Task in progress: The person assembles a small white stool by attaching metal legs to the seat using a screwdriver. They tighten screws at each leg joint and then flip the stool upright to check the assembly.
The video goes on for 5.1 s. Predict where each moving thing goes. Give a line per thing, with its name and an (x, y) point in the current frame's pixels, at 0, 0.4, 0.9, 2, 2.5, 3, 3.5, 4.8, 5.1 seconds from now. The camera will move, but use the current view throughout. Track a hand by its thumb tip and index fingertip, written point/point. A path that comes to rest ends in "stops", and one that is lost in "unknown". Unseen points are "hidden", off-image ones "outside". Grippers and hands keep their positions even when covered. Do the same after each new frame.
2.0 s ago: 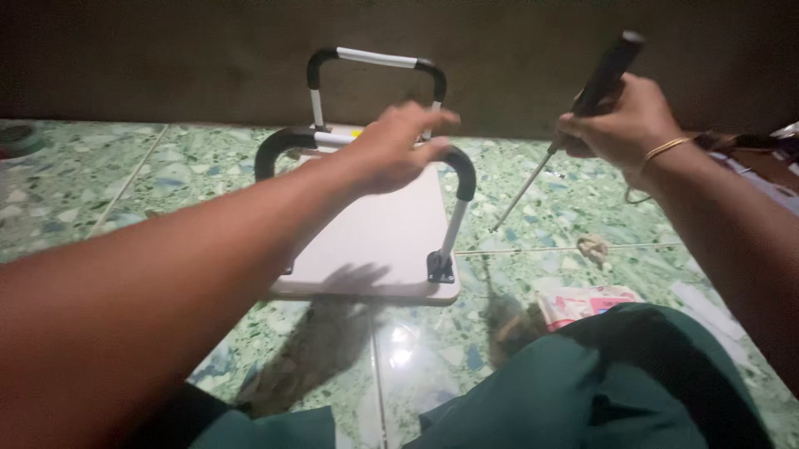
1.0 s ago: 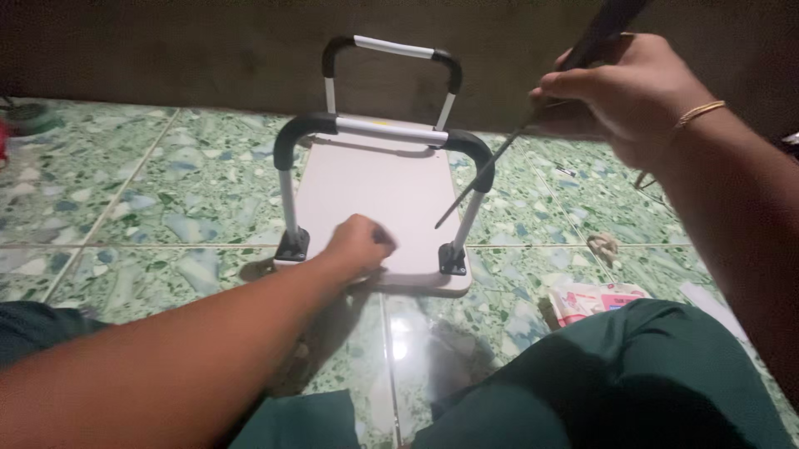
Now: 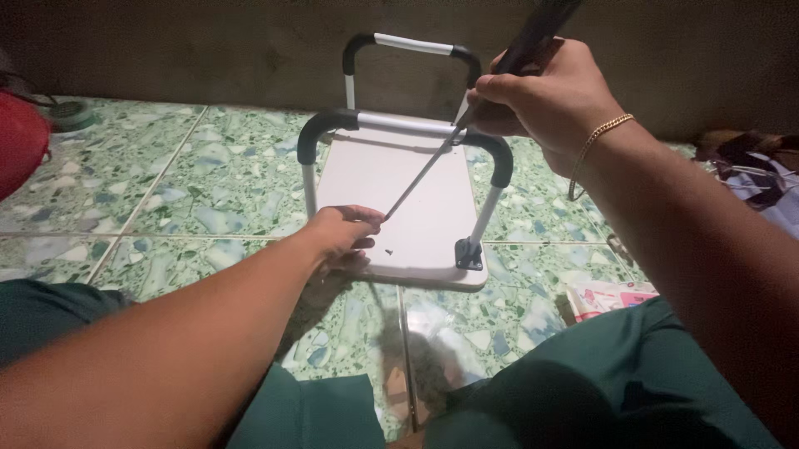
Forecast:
long black-handled screwdriver: (472, 115) (470, 112) (475, 109) (378, 70) (351, 113) stops
small dark screw: (382, 221) (383, 219) (388, 222) (331, 192) (331, 239) (331, 240) (330, 241) hidden hidden
left hand: (377, 227)/(382, 223) (378, 229)/(387, 224) (385, 230)/(392, 226) (310, 163)/(306, 157) (323, 171)/(318, 167) (322, 171)/(318, 168) (321, 170)/(316, 168) (368, 160)/(336, 138) (355, 157)/(343, 146)
right hand: (481, 77)/(488, 79) (478, 77)/(484, 79) (483, 81)/(490, 73) (388, 17)/(391, 31) (345, 77)/(350, 79) (342, 85)/(351, 66) (342, 81)/(347, 56) (336, 84)/(358, 71) (338, 86)/(344, 67)

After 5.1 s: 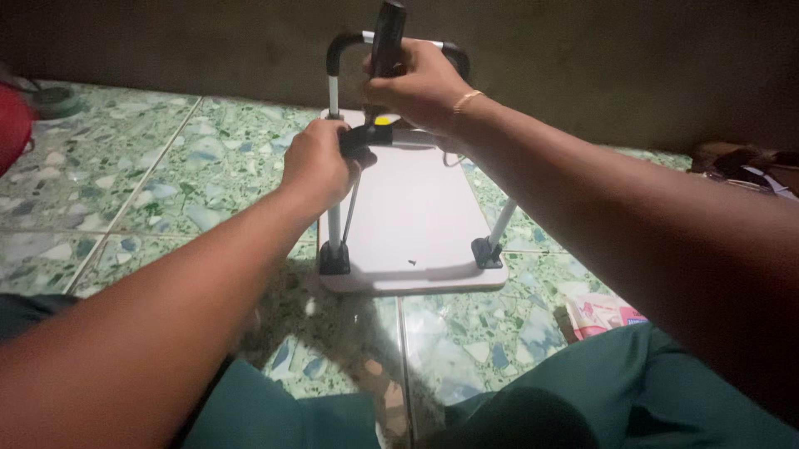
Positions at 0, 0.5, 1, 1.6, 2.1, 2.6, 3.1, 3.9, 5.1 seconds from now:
left hand: (369, 162)/(356, 149) (376, 160)/(358, 152) (378, 164)/(362, 155) (367, 168)/(358, 160) (367, 162)/(358, 161) (368, 163)/(358, 158) (367, 159)/(360, 155) (363, 166)/(355, 161) (367, 167)/(367, 174)
right hand: (357, 89)/(364, 70) (360, 83)/(381, 67) (360, 70)/(386, 60) (354, 56)/(382, 39) (369, 58)/(385, 44) (370, 42)/(376, 9) (367, 41)/(380, 7) (363, 48)/(395, 38) (372, 49)/(364, 16)

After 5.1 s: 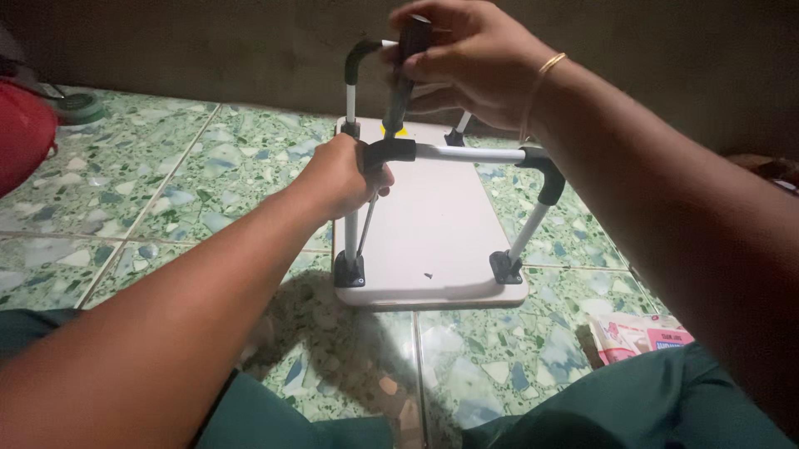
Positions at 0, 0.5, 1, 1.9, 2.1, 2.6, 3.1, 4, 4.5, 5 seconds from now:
left hand: (385, 177)/(385, 185) (385, 181)/(380, 180) (389, 180)/(374, 171) (393, 171)/(368, 145) (391, 175)/(372, 171) (390, 172)/(365, 159) (387, 176)/(371, 175) (393, 171)/(364, 161) (387, 178)/(370, 166) (388, 174)/(372, 172)
right hand: (397, 60)/(389, 25) (385, 64)/(421, 51) (388, 56)/(422, 51) (385, 54)/(403, 38) (384, 54)/(410, 48) (387, 50)/(424, 41) (385, 42)/(423, 28) (409, 49)/(391, 20) (404, 57)/(391, 16) (377, 55)/(406, 47)

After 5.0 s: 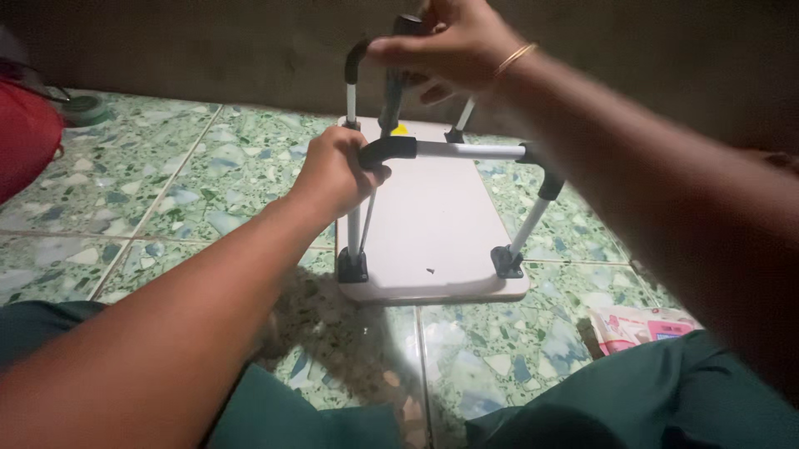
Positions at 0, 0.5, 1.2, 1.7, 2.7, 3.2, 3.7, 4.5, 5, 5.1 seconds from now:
right hand: (376, 51)/(405, 42) (386, 34)/(424, 29) (386, 47)/(425, 37) (390, 41)/(434, 41) (405, 46)/(384, 12) (381, 47)/(411, 25) (394, 53)/(400, 26) (401, 53)/(394, 29) (401, 53)/(404, 35) (411, 57)/(393, 28)

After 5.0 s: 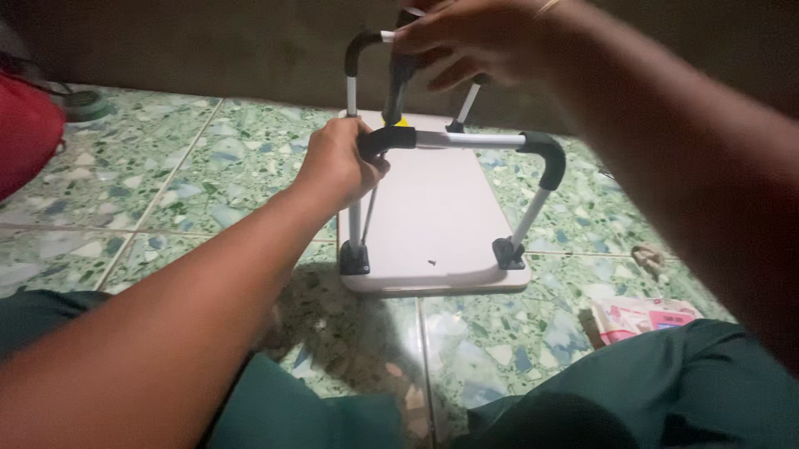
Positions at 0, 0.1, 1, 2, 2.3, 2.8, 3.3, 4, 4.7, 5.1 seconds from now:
left hand: (382, 167)/(369, 150) (384, 170)/(370, 153) (387, 170)/(381, 161) (390, 164)/(376, 152) (390, 169)/(378, 166) (385, 171)/(365, 161) (385, 170)/(373, 159) (385, 169)/(369, 168) (391, 169)/(377, 171) (390, 175)/(378, 172)
right hand: (398, 46)/(401, 29) (407, 50)/(389, 21) (404, 59)/(397, 35) (405, 54)/(398, 20) (381, 49)/(413, 37) (392, 54)/(387, 25) (392, 70)/(383, 36) (377, 60)/(390, 41) (387, 53)/(413, 20) (387, 52)/(388, 21)

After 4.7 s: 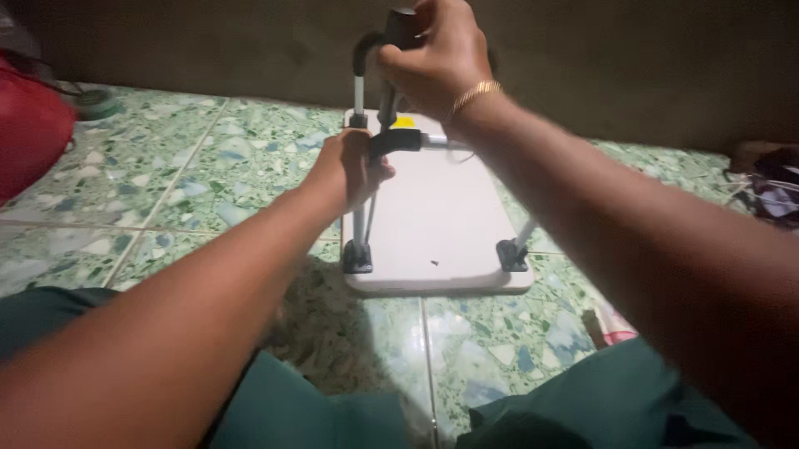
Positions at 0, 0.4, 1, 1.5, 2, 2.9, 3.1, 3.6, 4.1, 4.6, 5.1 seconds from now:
long black-handled screwdriver: (385, 120) (387, 119) (390, 117) (389, 123) (393, 126) (478, 123) (471, 123) (464, 125) (454, 69) (441, 66) (428, 53)
left hand: (393, 167)/(379, 168) (392, 173)/(380, 169) (392, 170)/(381, 166) (383, 176)/(377, 178) (390, 180)/(386, 180) (429, 264)/(433, 248) (431, 261)/(431, 257) (403, 280)/(397, 277) (336, 191)/(337, 191) (345, 190)/(348, 190) (346, 192)/(353, 196)
right hand: (390, 51)/(416, 18) (389, 49)/(390, 19) (390, 62)/(384, 43) (378, 60)/(385, 49) (388, 56)/(422, 48) (498, 37)/(508, 18) (480, 46)/(487, 29) (477, 47)/(488, 36) outside/(506, 2) outside outside

